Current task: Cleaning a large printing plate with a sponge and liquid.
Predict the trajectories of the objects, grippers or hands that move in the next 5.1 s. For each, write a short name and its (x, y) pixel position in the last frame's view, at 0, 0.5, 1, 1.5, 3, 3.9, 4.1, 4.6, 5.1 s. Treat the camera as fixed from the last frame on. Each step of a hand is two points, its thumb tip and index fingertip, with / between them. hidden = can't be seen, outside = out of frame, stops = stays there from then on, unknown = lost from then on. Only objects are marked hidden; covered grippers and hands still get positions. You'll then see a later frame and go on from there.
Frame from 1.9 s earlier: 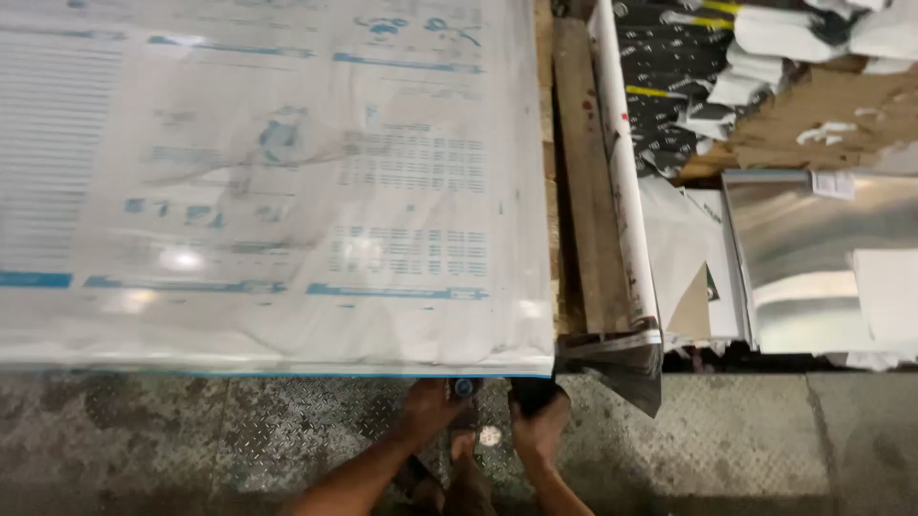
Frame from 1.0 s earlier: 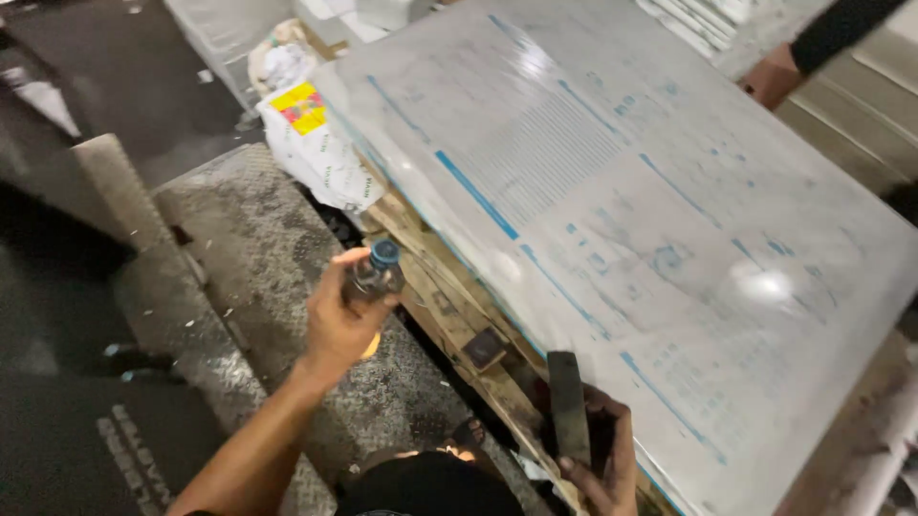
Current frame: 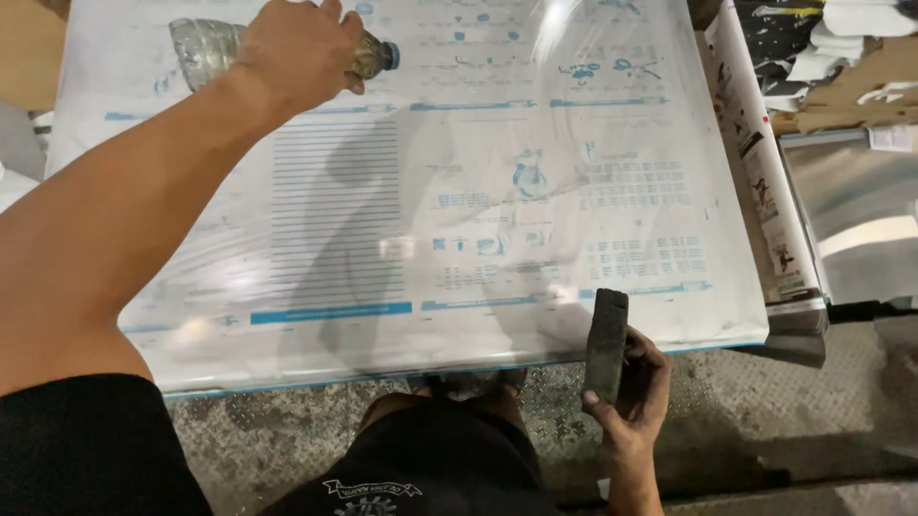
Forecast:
black sponge: (605, 345) (561, 321) (475, 298) (568, 314) (523, 359) outside outside (812, 478) (817, 426)
plastic bottle with blue cap: (280, 54) (79, 32) (186, 71) (304, 113) outside (595, 422) (639, 358) hidden hidden
left hand: (354, 87)/(333, 32) (119, 49)/(91, 34) unknown
right hand: (589, 389)/(633, 345) (546, 365)/(589, 315) (473, 348)/(502, 291) (551, 363)/(602, 316) (513, 408)/(556, 361) outside outside (797, 502)/(828, 495) (826, 457)/(820, 425)

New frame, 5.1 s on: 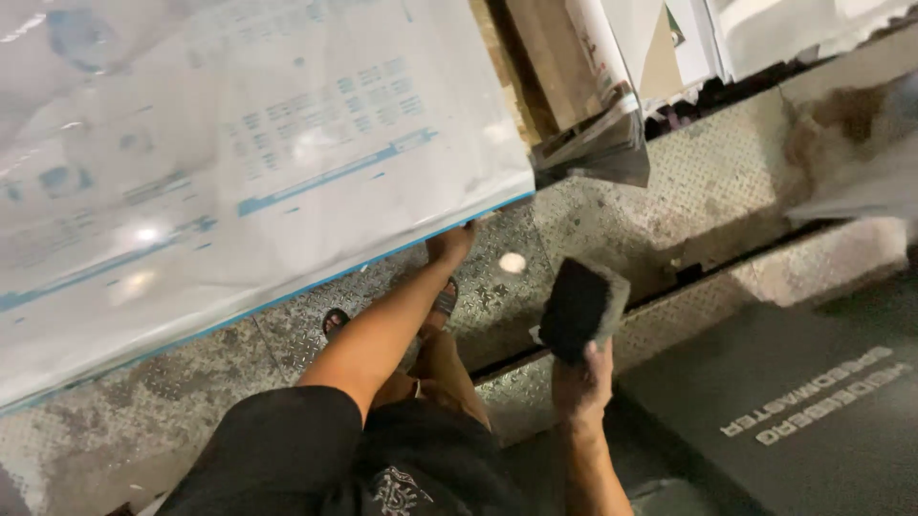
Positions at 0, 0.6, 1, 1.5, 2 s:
black sponge: (582, 310) (260, 275) (168, 94) (277, 60) outside
left hand: (475, 219)/(458, 204) (35, 500)/(53, 483) outside outside outside
right hand: (582, 347)/(594, 303) (260, 310)/(270, 252) (196, 137)/(179, 79) (234, 59)/outside outside

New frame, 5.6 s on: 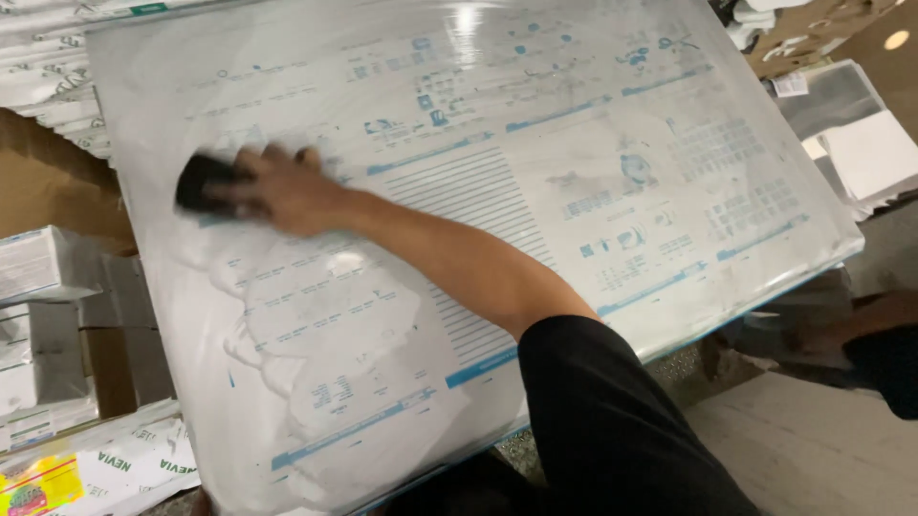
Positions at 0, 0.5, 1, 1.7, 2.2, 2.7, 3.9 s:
black sponge: (215, 186) (635, 80) (293, 403) (347, 449) stops
right hand: (256, 194)/(227, 169) (621, 103)/(635, 72) (306, 450)/(278, 413) outside outside outside outside

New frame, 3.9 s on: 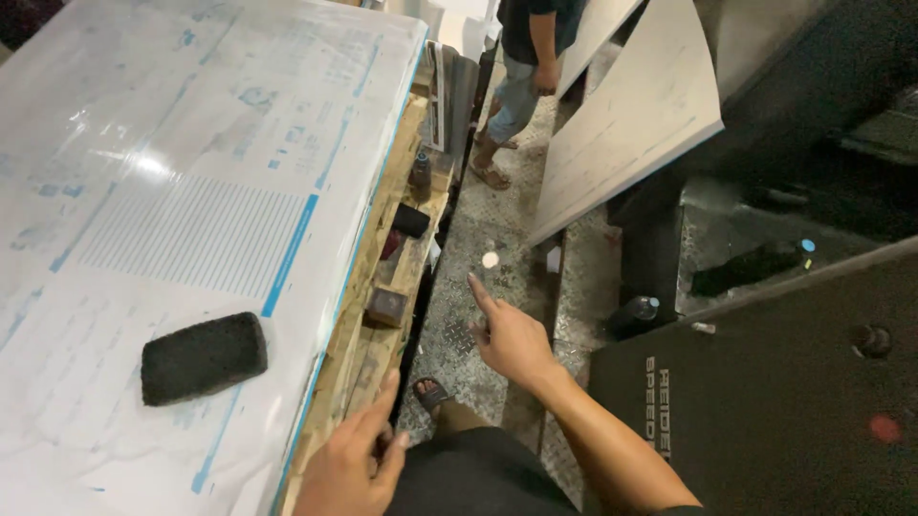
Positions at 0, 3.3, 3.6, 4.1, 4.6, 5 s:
black sponge: (204, 358) (204, 358) (204, 358) (204, 358) (238, 374) (95, 469)
large printing plate with blue print: (100, 179) (180, 171) (188, 148) (186, 155) stops
left hand: (400, 443)/(394, 372) (41, 492)/(75, 482) outside/(89, 506) outside outside outside
right hand: (474, 331)/(474, 272) (416, 165)/(408, 142) (430, 154)/(426, 140) (405, 142)/(400, 90) (290, 381)/(231, 361) (146, 426)/(93, 471)

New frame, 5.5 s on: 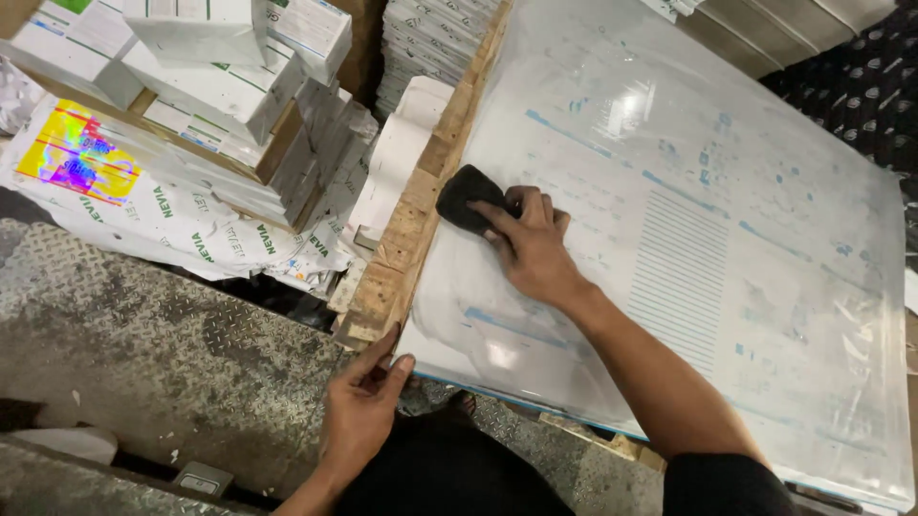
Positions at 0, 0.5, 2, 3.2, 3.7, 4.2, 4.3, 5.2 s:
black sponge: (475, 201) (478, 217) (711, 361) (488, 347) (797, 344) (760, 282) (824, 315) (669, 136)
left hand: (410, 364)/(399, 330) (415, 348)/(408, 315) (400, 340)/(392, 309) unknown
right hand: (493, 234)/(478, 205) (486, 258)/(478, 219) (680, 377)/(715, 357) (465, 385)/(462, 354) (754, 357)/(784, 341) (747, 313)/(764, 283) (802, 337)/(825, 314) unknown

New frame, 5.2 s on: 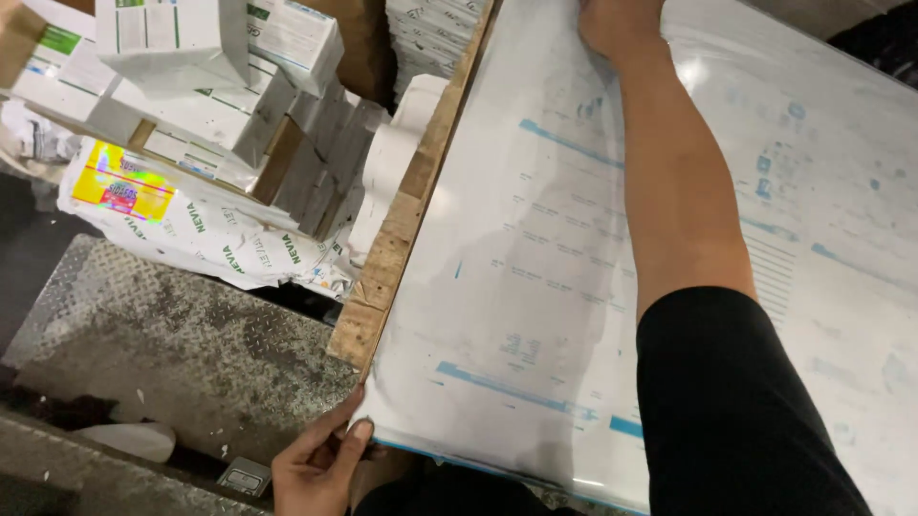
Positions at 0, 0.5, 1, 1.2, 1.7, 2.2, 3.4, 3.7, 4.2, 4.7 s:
black sponge: (653, 151) (532, 36) (436, 301) (555, 133) (565, 160) (516, 140) outside (634, 131) outside (475, 185)
left hand: (365, 425)/(357, 393) (375, 427)/(368, 395) (374, 420)/(366, 386) (370, 422)/(365, 388) (363, 421)/(356, 386) (357, 410)/(345, 380) (328, 391)/(319, 354) (333, 390)/(321, 356) (344, 393)/(339, 359) (361, 400)/(352, 366)

